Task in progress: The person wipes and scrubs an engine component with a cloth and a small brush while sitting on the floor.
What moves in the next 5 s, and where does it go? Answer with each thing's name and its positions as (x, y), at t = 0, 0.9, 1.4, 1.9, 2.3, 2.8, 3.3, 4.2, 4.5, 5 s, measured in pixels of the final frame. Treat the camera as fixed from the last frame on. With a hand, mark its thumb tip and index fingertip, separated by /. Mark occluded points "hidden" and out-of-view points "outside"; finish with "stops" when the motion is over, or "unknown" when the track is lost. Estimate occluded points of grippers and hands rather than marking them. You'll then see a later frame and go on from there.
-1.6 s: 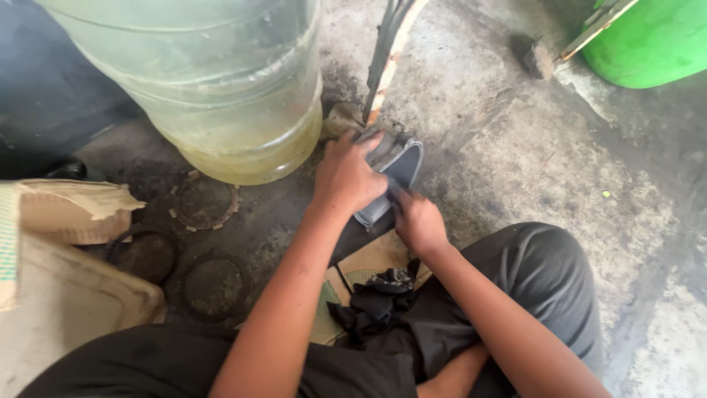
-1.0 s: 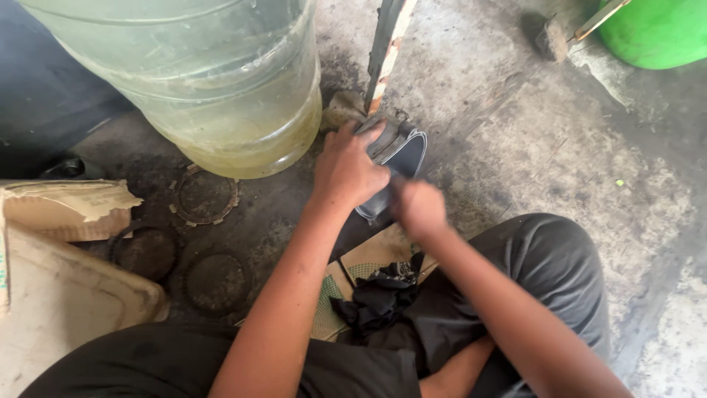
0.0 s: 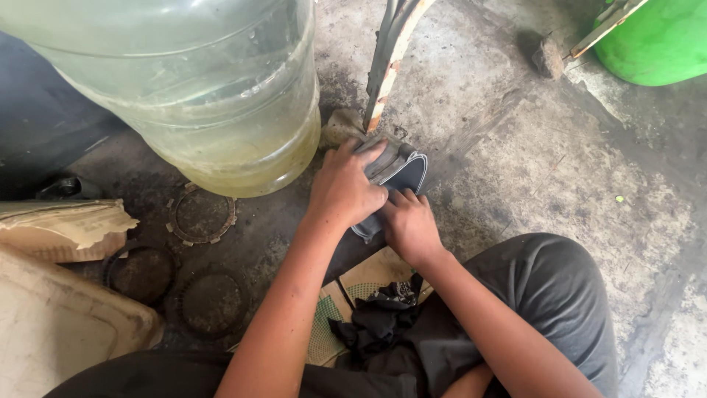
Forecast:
right hand: (392, 221)/(382, 208) (379, 234)/(367, 214) (389, 236)/(375, 208) (399, 241)/(381, 216) (390, 238)/(378, 217) (398, 248)/(382, 218) (390, 232)/(375, 210) (383, 219)/(381, 210) (389, 231)/(385, 216) (380, 220)/(381, 212)

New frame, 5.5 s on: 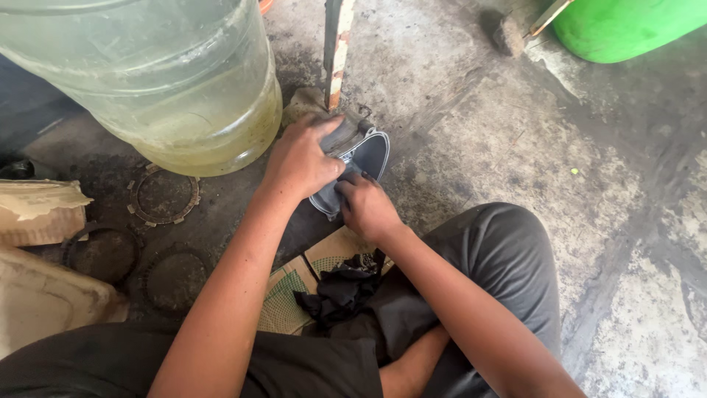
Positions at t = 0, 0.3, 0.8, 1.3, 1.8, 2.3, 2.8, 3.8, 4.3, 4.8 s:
gray metal engine cover: (351, 165) (347, 167) (350, 170) (348, 167) (351, 167) (352, 165) (352, 169) (353, 172) (355, 175) (355, 180)
small dark scrubbing stick: (350, 174) (351, 176) (351, 177) (353, 180) (357, 177) (369, 187) (350, 180) (356, 177) (361, 184) (360, 188)
left hand: (335, 166)/(337, 116) (329, 168)/(330, 119) (336, 169)/(343, 120) (322, 170)/(339, 123) (319, 178)/(340, 120) (322, 163)/(339, 116) (325, 173)/(340, 121) (320, 176)/(341, 126) (324, 190)/(341, 130) (336, 190)/(345, 128)
right hand: (344, 202)/(339, 189) (344, 206)/(339, 191) (340, 209)/(337, 194) (332, 213)/(335, 194) (342, 204)/(342, 179) (359, 217)/(358, 201) (351, 209)/(350, 188) (353, 205)/(351, 199) (350, 210)/(353, 207) (349, 216)/(352, 207)

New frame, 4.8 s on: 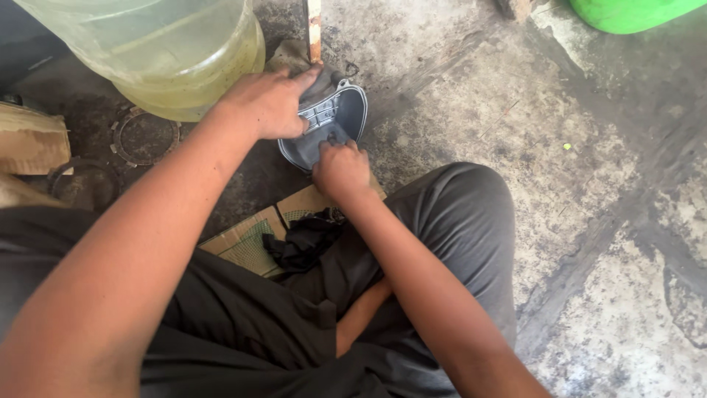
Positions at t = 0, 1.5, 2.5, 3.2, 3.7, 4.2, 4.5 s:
gray metal engine cover: (324, 121) (325, 105) (324, 94) (324, 98) stops
small dark scrubbing stick: (336, 137) (298, 87) (293, 79) (316, 102) (298, 112) (307, 113) (286, 84)
left hand: (302, 127)/(318, 65) (296, 109)/(317, 50) (298, 103)/(310, 47) (297, 103)/(312, 50) (303, 104)/(318, 49) (300, 102)/(316, 47) (297, 102)/(312, 52)
right hand: (323, 164)/(327, 156) (349, 150)/(342, 140) (338, 164)/(338, 150) (352, 168)/(356, 165) (327, 187)/(336, 187) (341, 189)/(346, 190) (367, 142)/(365, 139)

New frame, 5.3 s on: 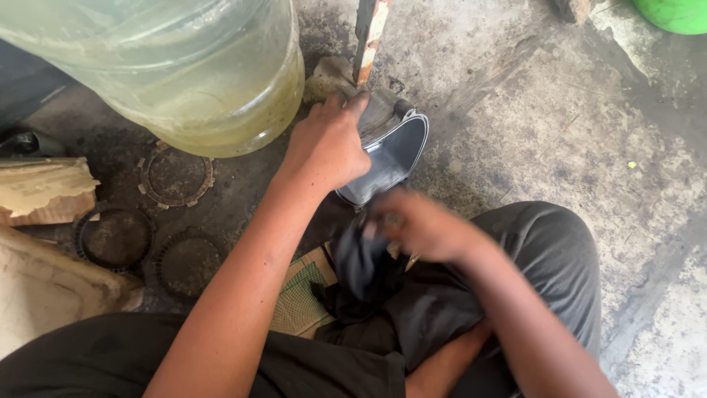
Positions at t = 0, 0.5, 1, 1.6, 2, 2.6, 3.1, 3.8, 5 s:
gray metal engine cover: (381, 146) (380, 144) (388, 142) (384, 138) (383, 142) (383, 139) (384, 137) (383, 147) (373, 159)
black cloth rag: (362, 256) (374, 229) (359, 235) (374, 224) (345, 238) (371, 233) (359, 236) (361, 234) (373, 268)
left hand: (350, 144)/(363, 89) (349, 148)/(359, 91) (354, 156)/(367, 90) (355, 149)/(365, 88) (349, 151)/(362, 88) (351, 152)/(362, 90) (371, 159)/(360, 91) (360, 155)/(363, 97) (333, 190)/(365, 146)
right hand: (379, 234)/(369, 220) (396, 173)/(395, 171) (374, 196)/(377, 182) (403, 166)/(417, 156) (374, 222)/(369, 200) (434, 165)/(443, 144) (368, 188)/(372, 157) (374, 179)/(377, 157) (413, 178)/(419, 145)

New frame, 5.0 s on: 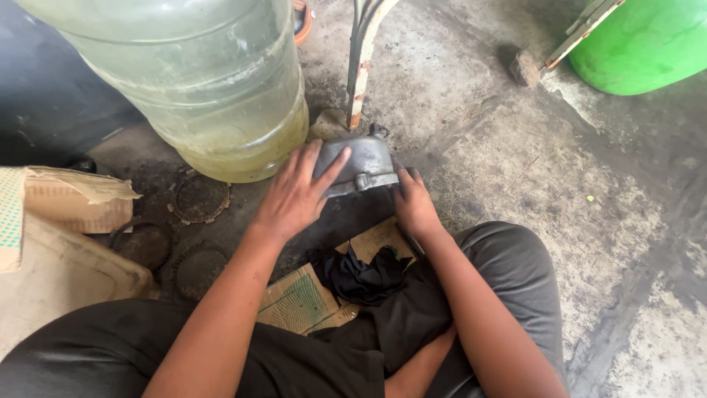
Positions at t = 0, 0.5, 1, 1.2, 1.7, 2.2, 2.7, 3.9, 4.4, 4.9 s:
gray metal engine cover: (356, 166) (345, 208) (344, 179) (344, 179) (338, 177) (335, 184) (334, 181) (333, 177) (330, 179) (333, 183)
small dark scrubbing stick: (407, 238) (407, 238) (407, 238) (399, 218) (401, 198) (400, 183) (380, 170) (381, 175) (379, 205) (381, 179)
left hand: (324, 193)/(347, 152) (330, 255)/(346, 195) (312, 205)/(305, 148) (302, 190)/(291, 139) (369, 196)/(337, 160) (333, 215)/(326, 140) (322, 163)/(302, 143) (321, 163)/(297, 137) (320, 170)/(296, 141) (323, 176)/(301, 149)
right hand: (393, 188)/(397, 161) (381, 229)/(385, 176) (410, 210)/(422, 194) (404, 230)/(410, 214) (401, 198)/(407, 193) (389, 182)/(392, 181) (361, 162)/(369, 169) (364, 167)/(372, 172) (360, 188)/(369, 195) (369, 173)/(375, 185)

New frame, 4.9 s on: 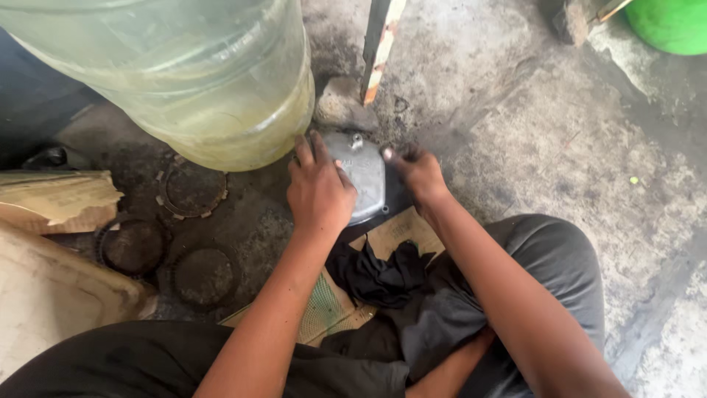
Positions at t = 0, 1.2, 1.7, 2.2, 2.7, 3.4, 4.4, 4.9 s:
gray metal engine cover: (349, 177) (349, 166) (348, 160) (349, 173) stops
small dark scrubbing stick: (397, 158) (397, 183) (395, 162) (397, 178) (393, 147) (396, 146) (393, 168) (394, 164)
left hand: (338, 170)/(311, 136) (337, 156)/(308, 119) (336, 152)/(308, 116) (336, 159)/(307, 125) stops
right hand: (389, 160)/(396, 174) (382, 174)/(392, 183) (385, 162)/(389, 170) (383, 175)/(395, 185) (384, 146)/(384, 156) (384, 143)/(387, 161) (381, 170)/(386, 175) (381, 164)/(395, 173)

